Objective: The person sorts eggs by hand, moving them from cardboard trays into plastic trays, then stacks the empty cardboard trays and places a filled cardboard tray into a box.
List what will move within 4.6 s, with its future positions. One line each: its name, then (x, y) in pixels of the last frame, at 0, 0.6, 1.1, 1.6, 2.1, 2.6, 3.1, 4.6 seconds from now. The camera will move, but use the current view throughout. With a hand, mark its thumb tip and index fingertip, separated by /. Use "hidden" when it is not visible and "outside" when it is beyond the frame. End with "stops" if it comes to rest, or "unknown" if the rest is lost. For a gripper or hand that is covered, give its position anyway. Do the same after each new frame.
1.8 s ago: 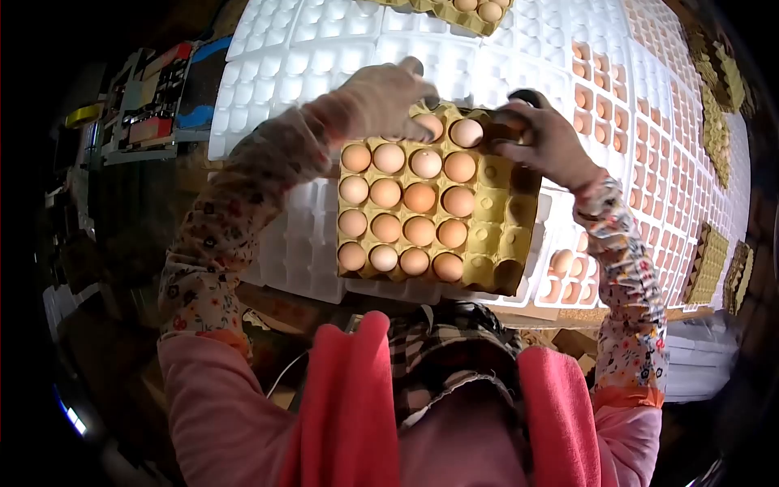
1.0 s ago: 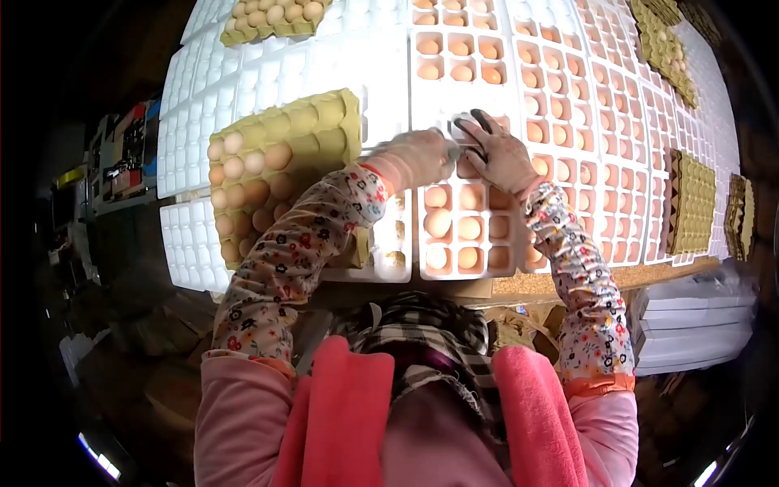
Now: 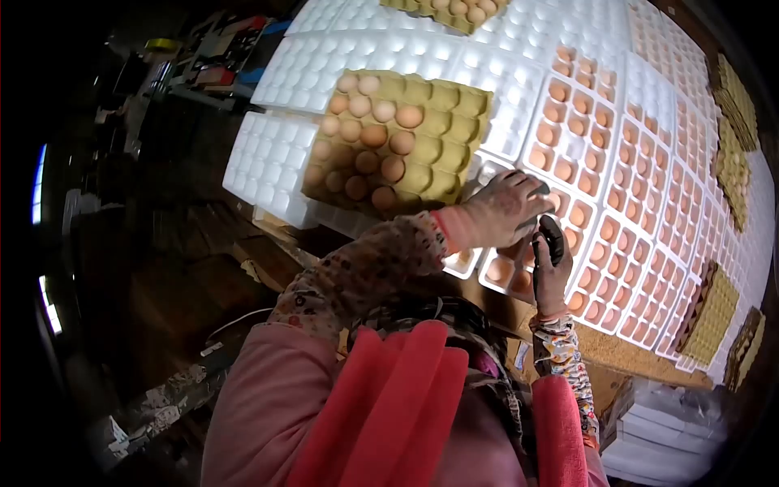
pale egg: (369, 84) (369, 84) (367, 84) (365, 66) (443, 109) (571, 112) hidden hidden
left hand: (527, 206)/(539, 187) (341, 91)/(350, 68) (319, 91)/(327, 86) (315, 125)/(325, 107) (351, 117)/(355, 83) (533, 117)/(530, 104) (353, 48)/(354, 38) (306, 191)/(308, 154)
right hand: (540, 238)/(546, 219) (408, 128)/(407, 94) (358, 73)/(367, 65) (345, 67)/(347, 62) (435, 113)/(456, 100) (574, 110)/(576, 99) (498, 42)/(504, 33) (365, 177)/(376, 148)

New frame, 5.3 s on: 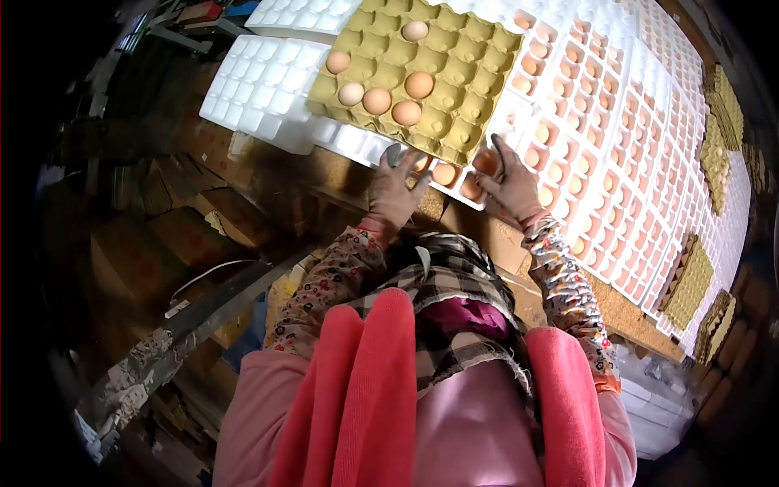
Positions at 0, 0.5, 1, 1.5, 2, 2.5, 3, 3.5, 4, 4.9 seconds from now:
yellow-green cardboard egg tray: (414, 75) (414, 75) (414, 75) (414, 75) (414, 75) (414, 75) (429, 64) (452, 51) (596, 41) (691, 288)
pale egg: (415, 30) (415, 30) (415, 30) (415, 30) (415, 30) (415, 30) (419, 16) (662, 157) (735, 144) hidden
pale egg: (351, 94) (351, 94) (324, 49) (317, 50) hidden hidden hidden hidden hidden hidden
brown egg: (377, 101) (377, 101) (377, 101) (415, 75) (528, 101) outside outside hidden hidden hidden
brown egg: (419, 85) (419, 85) (419, 85) (491, 99) (550, 118) hidden hidden hidden hidden hidden
brown egg: (337, 61) (337, 61) (340, 63) (346, 50) (519, 20) hidden hidden hidden hidden hidden
brown egg: (417, 162) (365, 145) hidden hidden hidden hidden hidden hidden hidden hidden
left hand: (426, 175)/(405, 151) (330, 118)/(309, 75) (332, 54)/(338, 41) (339, 52)/(337, 27) (527, 22)/(522, 9) outside (411, 35)/(417, 4) (505, 115)/(503, 72) (600, 115)/(623, 95) (582, 231)/(589, 209)
right hand: (485, 171)/(496, 145) (497, 112)/(512, 94) (383, 92)/(390, 93) (435, 85)/(440, 56) (525, 115)/(543, 105) outside (523, 5)/outside (655, 146)/(662, 152) (721, 168)/(717, 161) (677, 310)/(668, 314)

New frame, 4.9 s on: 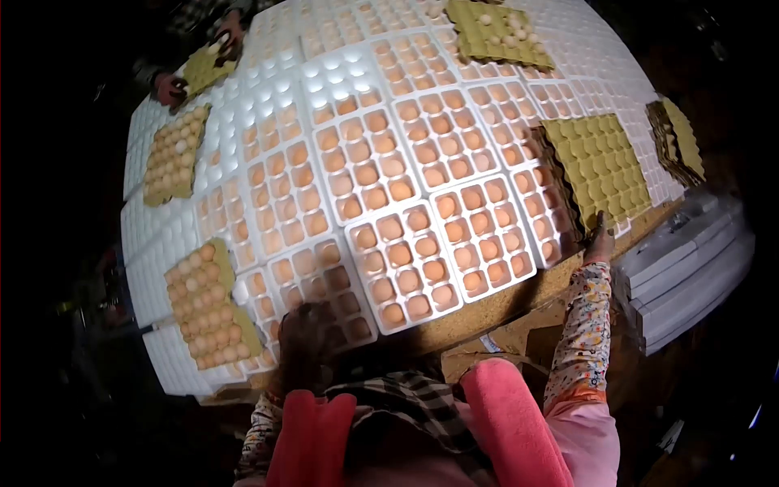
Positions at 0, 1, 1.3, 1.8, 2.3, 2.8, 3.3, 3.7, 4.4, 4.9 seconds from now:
yellow-green cardboard egg tray: (596, 170) (580, 172) stops
left hand: (335, 336)/(326, 314) (220, 340)/(214, 331) (192, 338)/(192, 326) (190, 382)/(180, 373) (174, 366)/(165, 359) (199, 371)/(197, 359) (187, 360)/(182, 339) (194, 371)/(184, 359) (190, 341)/(183, 321) (169, 319)/(167, 307)
right hand: (600, 214)/(601, 220) (233, 348)/(237, 331) (222, 337)/(221, 321) (190, 354)/(185, 334) (160, 350)/(162, 344) (209, 371)/(197, 357) (197, 354)/(191, 339) (174, 359)/(170, 345) (195, 357)/(179, 337) (179, 317)/(180, 306)

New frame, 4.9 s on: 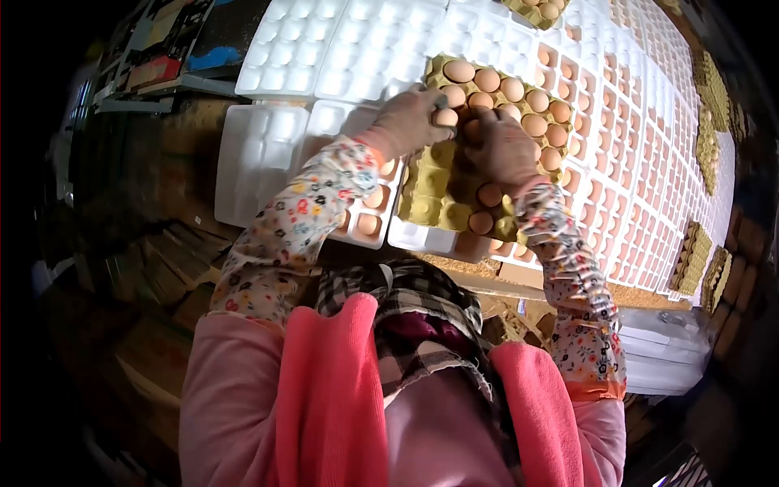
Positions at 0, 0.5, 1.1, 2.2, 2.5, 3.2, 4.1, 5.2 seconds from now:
left hand: (449, 125)/(440, 104) (398, 106)/(371, 77) (343, 80)/(332, 54) (486, 217)/(503, 188) (497, 154)/(489, 151) (504, 152)/(504, 128) (247, 171)/(234, 155) (463, 77)/(465, 48)
right hand: (476, 139)/(483, 126) (486, 107)/(482, 82) (371, 89)/(360, 63) (554, 211)/(550, 194) (529, 157)/(536, 146) (555, 175)/(557, 143) (269, 115)/(268, 110) (539, 136)/(547, 110)

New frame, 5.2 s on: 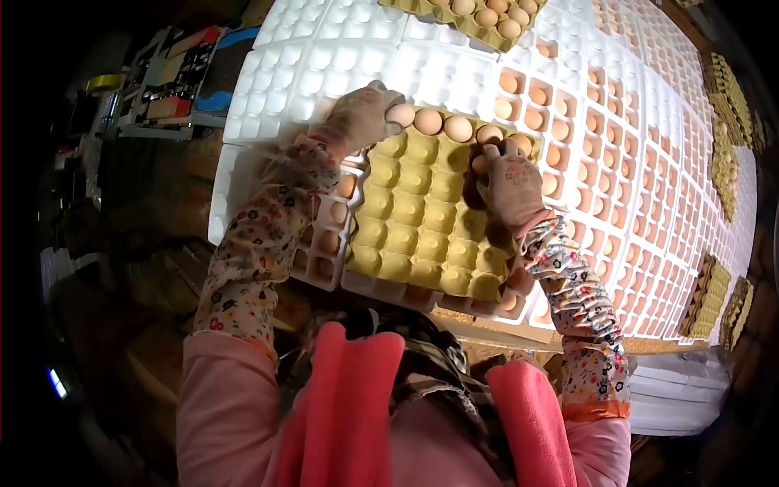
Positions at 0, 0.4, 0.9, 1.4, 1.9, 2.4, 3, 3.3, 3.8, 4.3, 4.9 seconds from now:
yellow-green cardboard egg tray: (441, 205) (441, 205) (441, 205) (441, 205) (441, 205) (441, 205) (441, 195) (516, 232) (728, 334) (723, 314) (711, 297)
left hand: (396, 123)/(399, 91) (427, 137)/(421, 107) (212, 247)/(214, 221) (206, 174)/(199, 160) (236, 165)/(225, 150) (498, 138)/(504, 111) (366, 196)/(337, 167) (424, 230)/(421, 196) (609, 354)/(615, 338) (705, 321)/(706, 305) (687, 304)/(687, 300)
right hand: (483, 179)/(494, 147) (465, 136)/(464, 111) (261, 194)/(270, 166) (217, 149)/(223, 146) (360, 182)/(374, 161) (532, 136)/(528, 117) (531, 217)/(550, 194) (584, 319)/(602, 290) (704, 353)/(698, 363) (690, 345)/(700, 338) (716, 327)/(716, 312)

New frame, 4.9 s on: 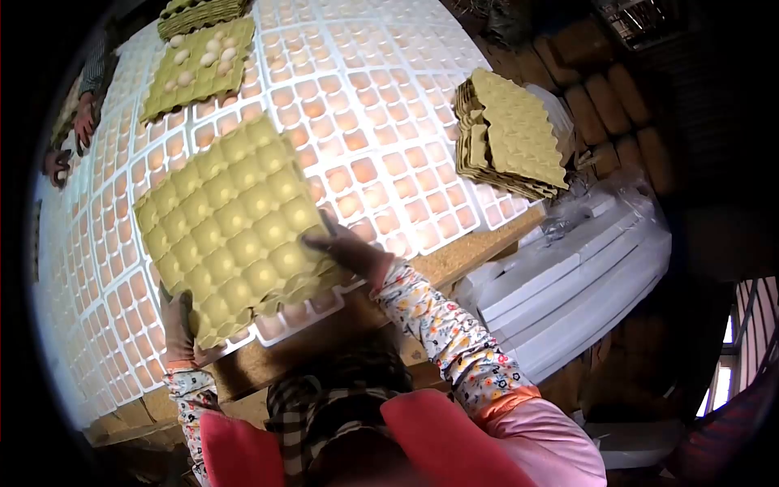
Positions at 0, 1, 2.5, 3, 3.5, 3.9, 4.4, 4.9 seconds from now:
yellow-green cardboard egg tray: (234, 225) (576, 132) (565, 293) outside outside outside hidden hidden
stack of empty cardboard trays: (241, 241) (565, 146) (507, 246) outside outside outside hidden hidden
stack of worn cardboard trays: (511, 134) (548, 169) (406, 188) outside outside outside hidden hidden
left hand: (183, 297)/(182, 289) (536, 155)/(525, 132) (434, 332)/(374, 319) outside outside (396, 462)/(393, 459) (449, 385)/(447, 379) (436, 365)/(433, 359)
right hand: (308, 246)/(313, 215) (595, 159)/(597, 137) (451, 203)/(418, 188) outside outside outside (453, 423)/(450, 422) (437, 403)/(434, 405)

